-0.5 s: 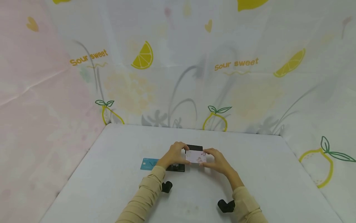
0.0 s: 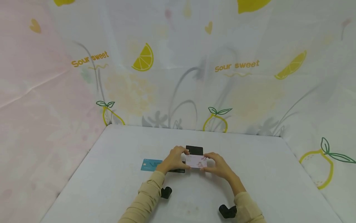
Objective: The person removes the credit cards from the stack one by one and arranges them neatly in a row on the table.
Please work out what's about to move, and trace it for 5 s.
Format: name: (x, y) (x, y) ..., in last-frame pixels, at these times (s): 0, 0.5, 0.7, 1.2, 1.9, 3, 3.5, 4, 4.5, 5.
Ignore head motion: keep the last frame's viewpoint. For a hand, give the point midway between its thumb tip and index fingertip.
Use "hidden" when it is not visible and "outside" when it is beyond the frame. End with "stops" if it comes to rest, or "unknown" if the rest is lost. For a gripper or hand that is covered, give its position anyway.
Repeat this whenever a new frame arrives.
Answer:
left hand: (187, 162) (188, 164) (188, 164) (188, 166) (188, 166) (188, 168) (188, 168) (188, 168) (187, 164) (184, 153)
right hand: (199, 163) (200, 164) (200, 165) (200, 166) (199, 167) (199, 168) (199, 168) (199, 168) (201, 165) (202, 156)

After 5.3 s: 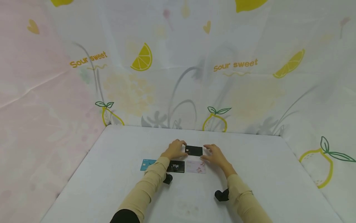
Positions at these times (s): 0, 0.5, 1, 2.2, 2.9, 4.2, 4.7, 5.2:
plain black chip card: (194, 151) (194, 151) (194, 151) (194, 151) (195, 150) (197, 148) (199, 148) (203, 149)
left hand: (184, 151) (186, 150) (186, 152) (186, 151) (186, 151) (189, 149) (191, 149) (194, 150)
right hand: (200, 152) (196, 152) (196, 153) (196, 153) (197, 152) (200, 150) (202, 150) (207, 151)

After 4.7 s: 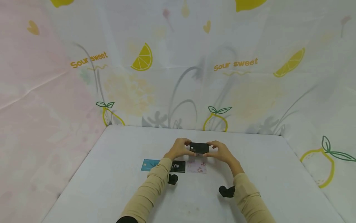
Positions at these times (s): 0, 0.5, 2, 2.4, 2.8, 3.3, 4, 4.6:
plain black chip card: (199, 148) (203, 149) (215, 156) (217, 159) (217, 164) (218, 166) stops
left hand: (191, 149) (195, 150) (207, 157) (209, 160) (209, 165) stops
right hand: (203, 150) (207, 150) (219, 157) (221, 161) (222, 166) stops

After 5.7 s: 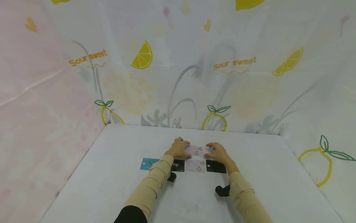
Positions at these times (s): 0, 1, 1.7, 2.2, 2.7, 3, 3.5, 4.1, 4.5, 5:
right hand: (203, 151) (197, 153) stops

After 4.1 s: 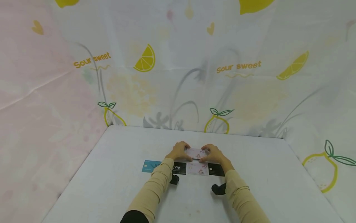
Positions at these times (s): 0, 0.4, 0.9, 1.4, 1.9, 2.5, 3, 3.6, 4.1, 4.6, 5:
pink floral card: (196, 154) (196, 153) (197, 151) (198, 150) (199, 150) (201, 149) (202, 148) (205, 148) (207, 149) (209, 151) (211, 151)
left hand: (188, 155) (188, 154) (189, 153) (190, 151) (191, 150) (193, 150) (195, 149) (197, 149) (200, 150) (201, 151) (203, 152)
right hand: (198, 156) (198, 155) (199, 154) (200, 151) (202, 151) (204, 150) (205, 150) (208, 150) (210, 151) (212, 152) (215, 153)

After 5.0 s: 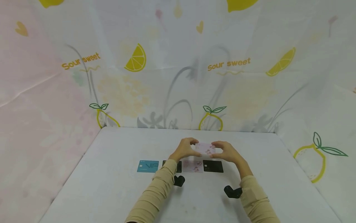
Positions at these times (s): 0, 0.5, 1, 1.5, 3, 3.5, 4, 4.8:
pink floral card: (205, 149) (209, 150) (213, 151) (216, 153) (222, 156) (225, 156) (227, 157) (232, 159)
left hand: (197, 149) (201, 151) (204, 152) (208, 154) (215, 158) (217, 158) (219, 158) (224, 160)
right hand: (209, 150) (213, 152) (216, 153) unknown

